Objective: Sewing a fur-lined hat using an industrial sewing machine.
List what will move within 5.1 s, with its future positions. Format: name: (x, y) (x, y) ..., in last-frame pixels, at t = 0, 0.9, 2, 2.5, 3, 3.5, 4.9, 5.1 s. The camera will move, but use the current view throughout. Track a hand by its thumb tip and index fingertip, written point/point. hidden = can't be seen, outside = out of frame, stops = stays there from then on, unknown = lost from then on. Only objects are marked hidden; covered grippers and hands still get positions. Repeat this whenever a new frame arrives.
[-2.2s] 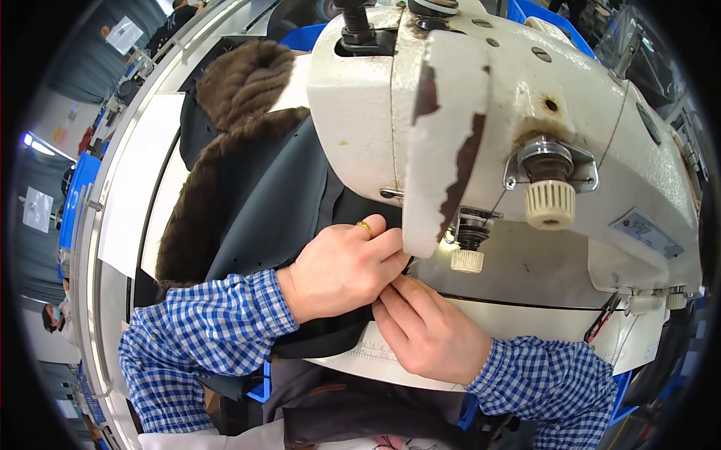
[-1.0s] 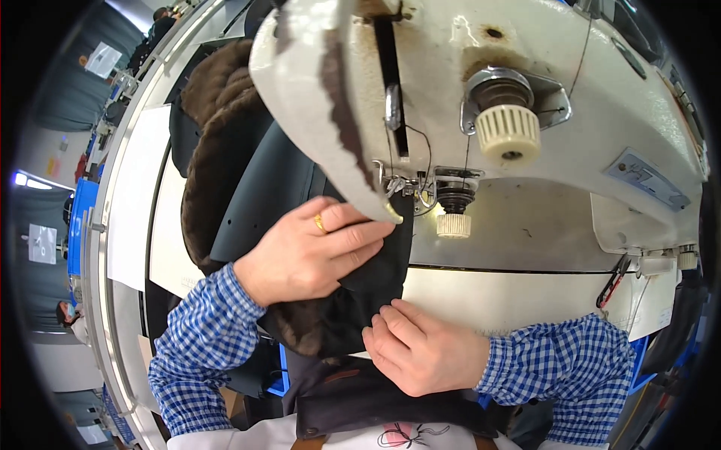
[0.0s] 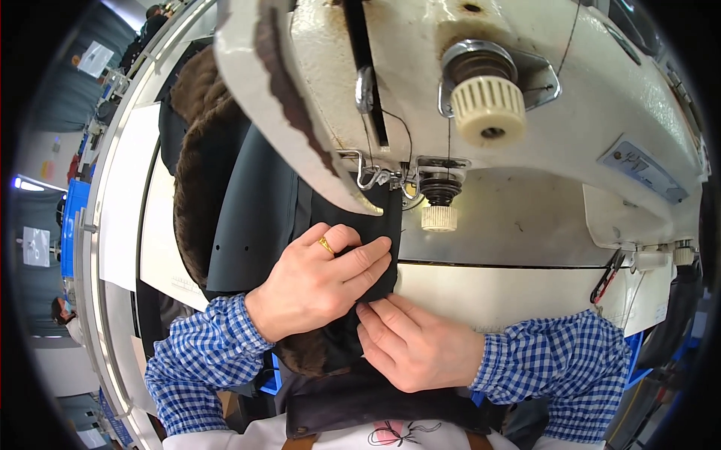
dark fur-lined hat body: (282, 219) (269, 199) (265, 178) (269, 163) (269, 156) (277, 159) (268, 185) (268, 186)
left hand: (344, 289)/(384, 255) (359, 250)/(377, 224) (362, 223)/(379, 203) (323, 205)/(333, 192) (346, 224)/(369, 208) (354, 216)/(373, 201) (369, 224)/(374, 214) (366, 224)/(372, 210)
right hand: (386, 354)/(372, 325) (387, 324)/(375, 293) (387, 295)/(373, 267) (383, 295)/(390, 285) (375, 305)/(381, 293) (380, 301)/(368, 274) (374, 301)/(381, 281) (375, 297)/(369, 267)

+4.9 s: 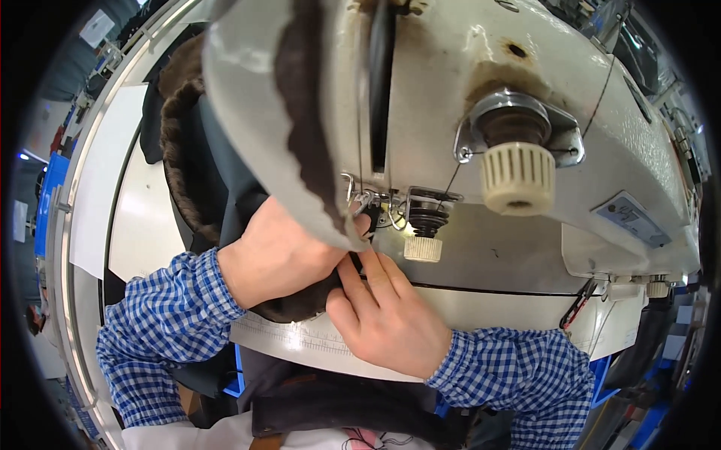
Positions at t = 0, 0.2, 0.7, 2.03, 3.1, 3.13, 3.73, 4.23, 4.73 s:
dark fur-lined hat body: (250, 186) (250, 186) (253, 170) (236, 229) (236, 247) (236, 247) (238, 248) (237, 242) (228, 238)
left hand: (349, 235)/(355, 226) (347, 235)/(354, 221) (342, 235)/(353, 214) (326, 280)/(334, 253) (319, 276)/(320, 259) (320, 278)/(321, 260) (319, 291)/(325, 273) (326, 292)/(330, 266) (312, 275)/(343, 240)
right hand: (349, 312)/(357, 293) (350, 307)/(346, 278) (361, 300)/(349, 269) (363, 237)/(341, 241) (339, 297)/(340, 285) (339, 297)/(341, 287) (338, 296)/(323, 283) (339, 296)/(328, 283) (366, 316)/(347, 284)

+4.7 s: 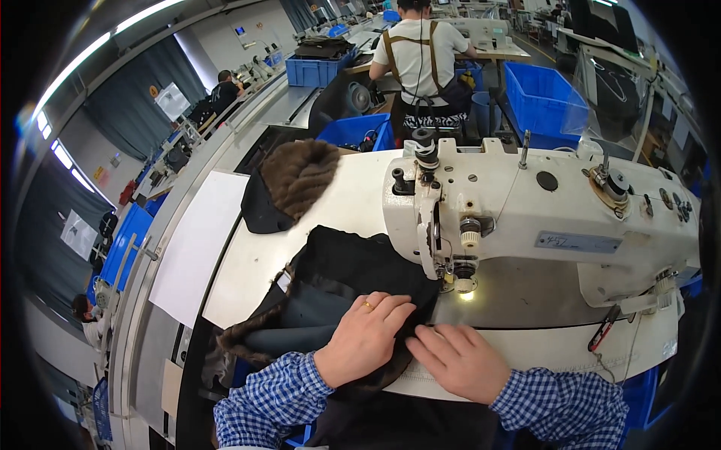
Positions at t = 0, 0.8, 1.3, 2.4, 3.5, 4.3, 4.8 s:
dark fur-lined hat body: (332, 301) (338, 299) (341, 299) (348, 307) (344, 295) (340, 293) (334, 292)
left hand: (392, 331)/(417, 304) (419, 330)/(423, 318) (411, 334)/(425, 318) (418, 334)/(431, 318) (416, 323)/(429, 303) (408, 312)/(412, 302) (412, 315)/(419, 304)
right hand: (432, 360)/(419, 336) (425, 374)/(421, 349) (423, 380)/(416, 355) (431, 377)/(423, 352) (436, 363)/(428, 337) (430, 354)/(430, 336) (423, 370)/(421, 345)

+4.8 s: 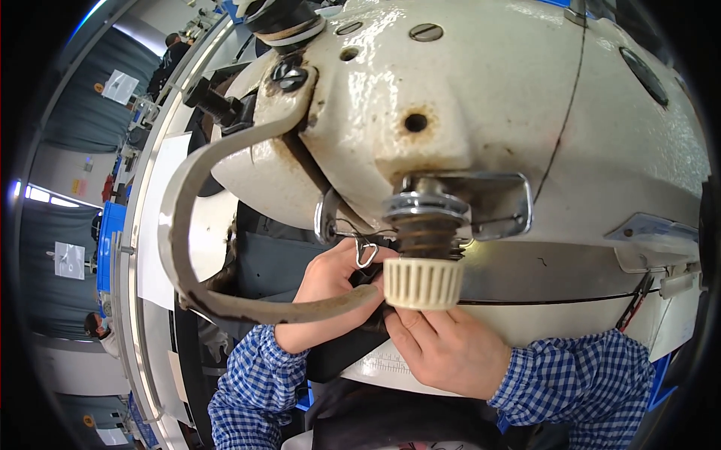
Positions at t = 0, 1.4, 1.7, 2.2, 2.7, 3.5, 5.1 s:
dark fur-lined hat body: (282, 261) (287, 258) (278, 259) (276, 262) (287, 257) (322, 259) (341, 244)
left hand: (387, 276)/(396, 260) (392, 277)/(394, 260) (384, 269)/(387, 252) (392, 255)/(395, 241) (394, 300)/(408, 265) (401, 329)/(402, 301) (400, 154)/(409, 127)
right hand: (408, 347)/(402, 316) (411, 334)/(409, 306) (401, 330)/(404, 308) (400, 330)/(409, 318) (424, 309)/(410, 286) (448, 291)/(431, 264) (436, 282)/(417, 255)

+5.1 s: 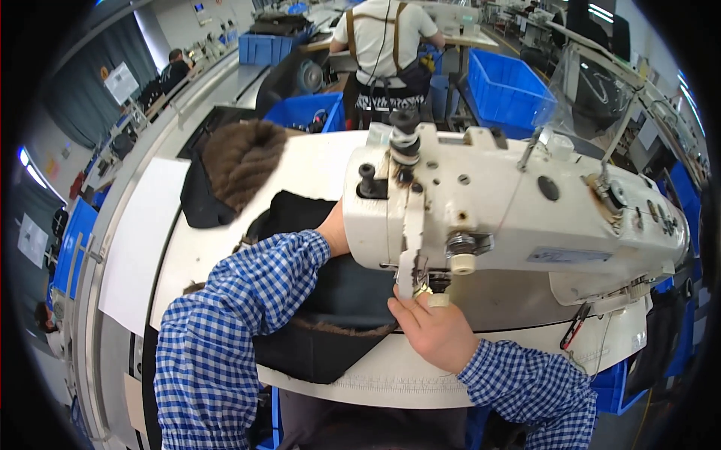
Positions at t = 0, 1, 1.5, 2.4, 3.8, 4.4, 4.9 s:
dark fur-lined hat body: (332, 287) (302, 273) (296, 277) (298, 281) (303, 262) (305, 255) (280, 316)
left hand: (389, 218)/(397, 197) (350, 332)/(382, 296) (380, 306)/(382, 293) (378, 305)/(390, 287) (382, 307)/(402, 285) (391, 294)/(395, 276) (347, 329)/(333, 319)
right hand: (412, 322)/(399, 299) (400, 326)/(409, 308) (403, 337)/(403, 323) (421, 324)/(417, 308) (414, 329)/(405, 307) (414, 317)/(406, 296) (357, 331)/(363, 281)

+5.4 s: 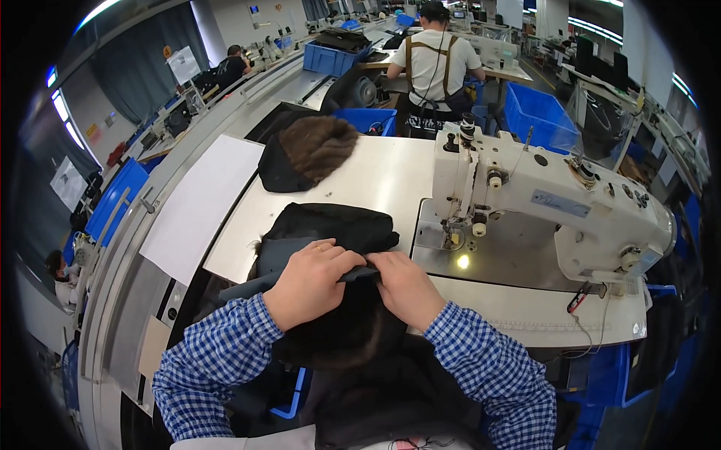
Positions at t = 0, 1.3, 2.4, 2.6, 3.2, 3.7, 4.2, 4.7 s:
dark fur-lined hat body: (327, 281) (341, 263) (584, 332) (636, 431) outside (571, 429) (532, 416) (538, 410)
left hand: (343, 274)/(362, 254) (381, 336)/(404, 290) (374, 297)/(384, 243) (409, 273)/(419, 267) (430, 308)/(439, 300) (416, 281)/(421, 279) (417, 283)/(419, 276) (426, 302)/(431, 294)
right hand: (380, 281)/(374, 257) (413, 262)/(413, 228) (628, 376)/(638, 347) unknown

